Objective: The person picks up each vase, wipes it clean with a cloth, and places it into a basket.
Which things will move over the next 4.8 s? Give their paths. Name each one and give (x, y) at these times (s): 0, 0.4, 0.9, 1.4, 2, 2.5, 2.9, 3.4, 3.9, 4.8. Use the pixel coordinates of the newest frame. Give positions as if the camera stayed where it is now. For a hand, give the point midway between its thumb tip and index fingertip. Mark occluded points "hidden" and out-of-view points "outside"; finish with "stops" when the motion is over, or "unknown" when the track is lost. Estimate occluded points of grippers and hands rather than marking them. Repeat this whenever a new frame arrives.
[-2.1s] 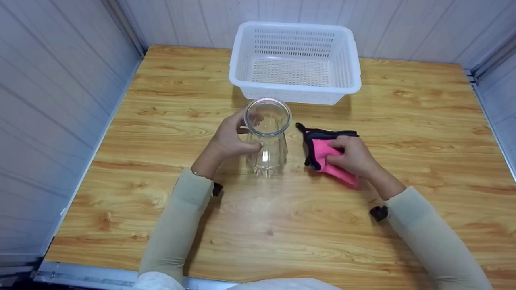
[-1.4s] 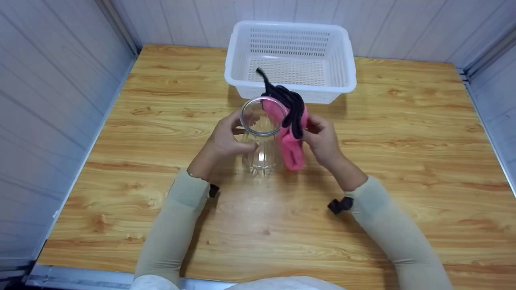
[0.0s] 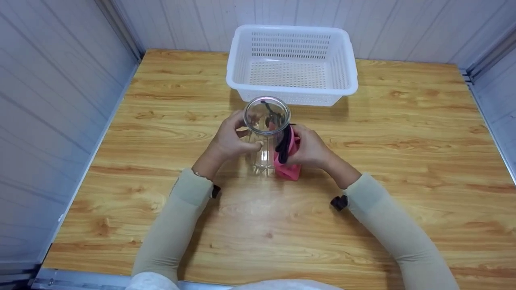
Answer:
pink cloth with black trim: (288, 150) (286, 139) (286, 146) (290, 148) (287, 138) (290, 148) (288, 138) (288, 142) (290, 150) (286, 141)
right hand: (278, 147) (277, 133) (277, 141) (282, 144) (283, 135) (283, 144) (283, 132) (282, 139) (282, 145) (278, 137)

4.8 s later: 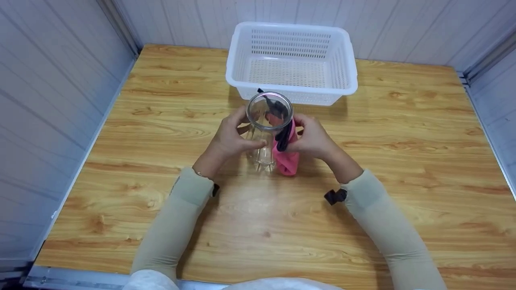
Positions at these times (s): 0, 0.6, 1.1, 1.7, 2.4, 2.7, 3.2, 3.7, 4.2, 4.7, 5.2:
pink cloth with black trim: (285, 140) (289, 145) (288, 133) (288, 148) (289, 137) (291, 132) (293, 148) (291, 135) (291, 141) (293, 148) (291, 140)
right hand: (278, 136) (279, 141) (280, 129) (279, 145) (285, 130) (288, 127) (287, 143) (289, 129) (284, 136) (286, 144) (287, 135)

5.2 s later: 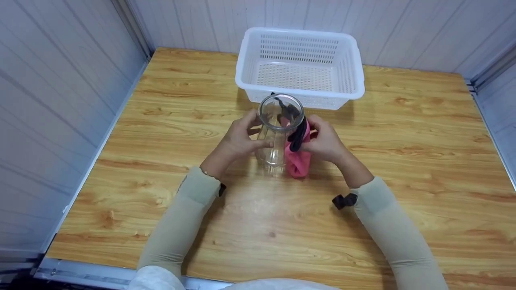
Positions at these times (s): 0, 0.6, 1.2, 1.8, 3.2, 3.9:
pink cloth with black trim: (298, 143) (298, 140) (298, 143) (296, 140) (303, 133) (302, 148)
right hand: (294, 137) (289, 136) (290, 137) (289, 136) (299, 127) (294, 142)

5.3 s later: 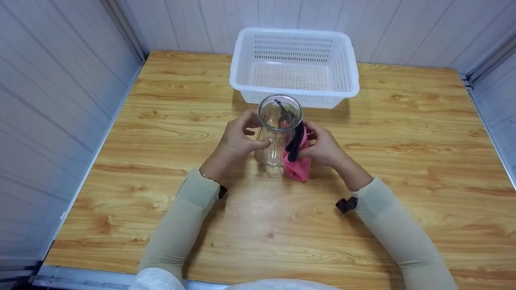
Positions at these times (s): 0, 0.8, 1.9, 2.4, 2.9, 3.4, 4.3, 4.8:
pink cloth with black trim: (298, 148) (298, 137) (298, 148) (298, 136) (296, 148) (299, 148) (300, 137) (301, 149)
right hand: (292, 138) (295, 123) (290, 139) (291, 125) (288, 139) (291, 138) (297, 129) (297, 142)

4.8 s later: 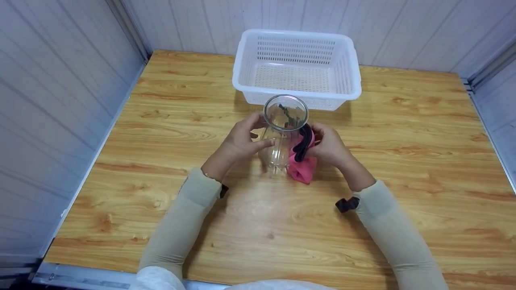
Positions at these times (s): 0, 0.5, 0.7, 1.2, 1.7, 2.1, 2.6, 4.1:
pink cloth with black trim: (302, 151) (301, 138) (300, 135) (299, 145) (301, 146) (300, 135) (298, 141) (301, 136)
right hand: (298, 143) (297, 127) (295, 124) (290, 135) (293, 138) (294, 124) (290, 131) (295, 124)

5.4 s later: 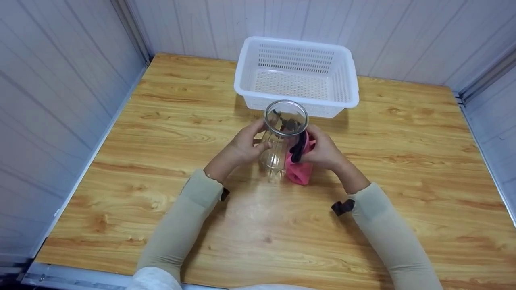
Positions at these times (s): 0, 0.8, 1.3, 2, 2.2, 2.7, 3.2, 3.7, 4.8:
pink cloth with black trim: (300, 152) (298, 147) (300, 154) (299, 155) (298, 153) (299, 140) (300, 139) (300, 152) (299, 147)
right hand: (291, 143) (290, 138) (289, 149) (291, 149) (291, 146) (294, 127) (292, 132) (291, 148) (289, 139)

